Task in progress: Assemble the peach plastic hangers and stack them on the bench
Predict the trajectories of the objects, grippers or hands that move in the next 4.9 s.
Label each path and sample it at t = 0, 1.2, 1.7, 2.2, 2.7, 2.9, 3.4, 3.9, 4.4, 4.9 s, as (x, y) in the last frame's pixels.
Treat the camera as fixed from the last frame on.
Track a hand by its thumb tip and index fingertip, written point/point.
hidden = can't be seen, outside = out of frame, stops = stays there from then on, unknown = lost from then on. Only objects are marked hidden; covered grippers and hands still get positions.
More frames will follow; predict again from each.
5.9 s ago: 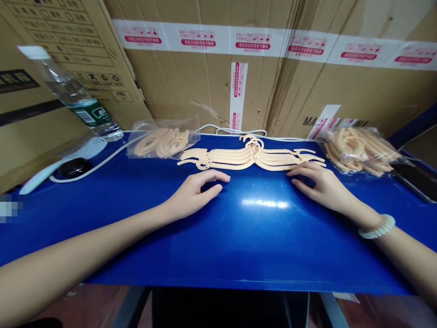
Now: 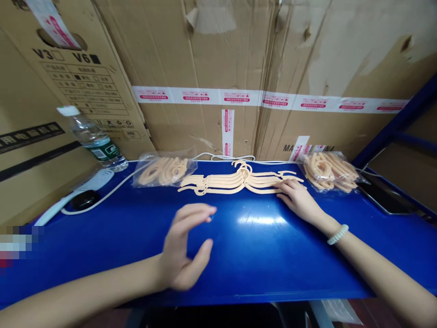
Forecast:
peach plastic folding hanger: (244, 186) (239, 187) (236, 187) (240, 194) (233, 217) (234, 214) (238, 210) (236, 214) stops
right hand: (278, 193)/(273, 190) (276, 200)/(270, 199) (286, 198)/(273, 191) (275, 196)/(271, 191) (250, 225)/(246, 222) (249, 228)/(238, 216) (251, 231)/(239, 212) (250, 236)/(238, 216) (248, 235)/(238, 210) (252, 233)/(239, 220)

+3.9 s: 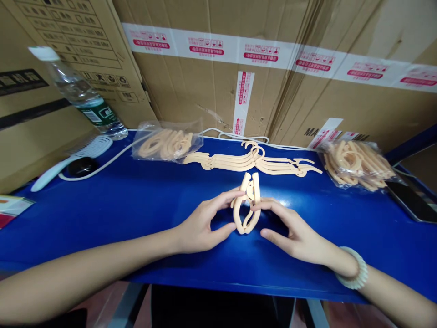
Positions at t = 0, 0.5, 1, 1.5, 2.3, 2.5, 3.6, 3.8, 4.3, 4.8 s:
peach plastic folding hanger: (255, 164) (255, 164) (255, 164) (255, 164) (255, 166) (260, 168) (265, 160) (271, 157) (253, 175) (251, 172)
left hand: (234, 224)/(247, 194) (230, 222)/(236, 207) (231, 221)/(237, 210) (223, 209)/(231, 202) (221, 199)/(224, 199) (219, 197)/(223, 197) (212, 182)/(199, 150) (210, 181)/(197, 152) (222, 191)/(229, 183) (223, 187)/(220, 177)
right hand: (261, 230)/(249, 206) (258, 227)/(248, 199) (262, 225)/(249, 209) (276, 212)/(264, 198) (291, 187)/(286, 174) (295, 184)/(289, 181) (299, 190)/(292, 183) (304, 188)/(296, 182) (294, 198)/(281, 189) (312, 192)/(294, 177)

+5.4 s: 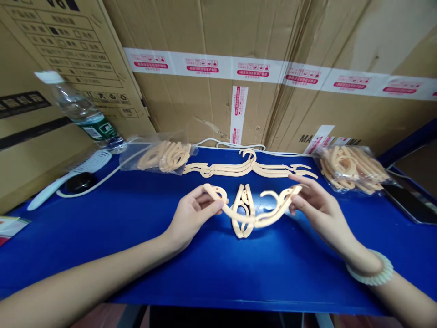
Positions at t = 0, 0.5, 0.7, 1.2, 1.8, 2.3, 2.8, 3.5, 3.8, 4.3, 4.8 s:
peach plastic folding hanger: (254, 217) (246, 217) (249, 215) (253, 213) (268, 212) (262, 209) stops
left hand: (227, 202)/(221, 195) (233, 211)/(226, 204) (236, 218)/(233, 210) (240, 233)/(245, 207) (235, 246)/(249, 226) (235, 252)/(249, 231) (234, 253)/(250, 226) (233, 254)/(249, 230) (232, 247)/(244, 223) (223, 214)/(233, 203) (222, 211)/(225, 199)
right hand: (292, 195)/(289, 180) (265, 236)/(251, 222) (265, 235)/(252, 216) (269, 238)/(256, 219) (274, 233)/(263, 205) (268, 228)/(258, 203) (265, 228)/(258, 203) (274, 214)/(271, 204) (286, 197)/(283, 195) (300, 183)/(297, 185) (296, 181)/(291, 177)

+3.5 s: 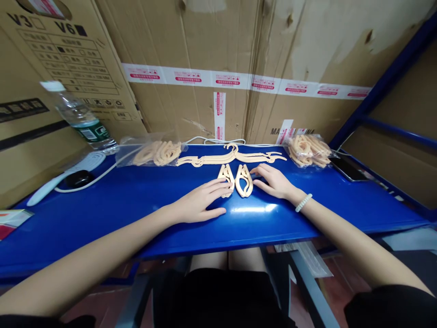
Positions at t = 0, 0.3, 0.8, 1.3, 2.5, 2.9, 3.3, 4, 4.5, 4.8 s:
peach plastic folding hanger: (235, 157) (235, 157) (235, 156) (235, 156) (249, 139) (244, 154) (235, 162) (234, 157) (239, 194) (231, 192)
left hand: (225, 210)/(235, 193) (224, 204)/(232, 188) (214, 183)/(222, 177) (214, 181)/(215, 174) (208, 172)/(208, 165) (210, 169)/(205, 155) (210, 173)/(211, 169) (211, 173)/(210, 168) (215, 175)/(210, 163) (221, 182)/(213, 169)
right hand: (253, 181)/(251, 176) (261, 169)/(260, 170) (272, 161)/(270, 163) (270, 161)/(266, 159) (274, 156)/(276, 153) (274, 168)/(270, 166) (268, 174)/(257, 171) (266, 171)/(259, 157) (260, 169)/(267, 164) (245, 196)/(239, 192)

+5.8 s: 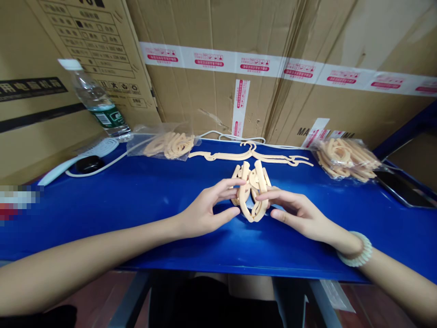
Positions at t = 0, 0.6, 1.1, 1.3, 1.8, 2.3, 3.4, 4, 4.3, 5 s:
peach plastic folding hanger: (262, 189) (262, 189) (255, 187) stops
peach plastic folding hanger: (253, 193) (288, 181) (277, 189) (274, 187) stops
left hand: (241, 210)/(249, 184) (232, 209)/(248, 182) (241, 244)/(257, 211) (241, 244)/(256, 210) (236, 222)/(243, 202) (235, 221)/(245, 198) (225, 187)/(228, 183) (222, 182)/(223, 179) (221, 182)/(221, 177) (222, 184)/(224, 180)
right hand: (269, 213)/(256, 198) (288, 192)/(280, 176) (277, 213)/(271, 184) (273, 209)/(269, 184) (275, 205)/(271, 186) (274, 203)/(272, 187) (279, 196)/(279, 182) (288, 181)/(289, 182) (297, 173)/(303, 177) (289, 162)/(284, 158)

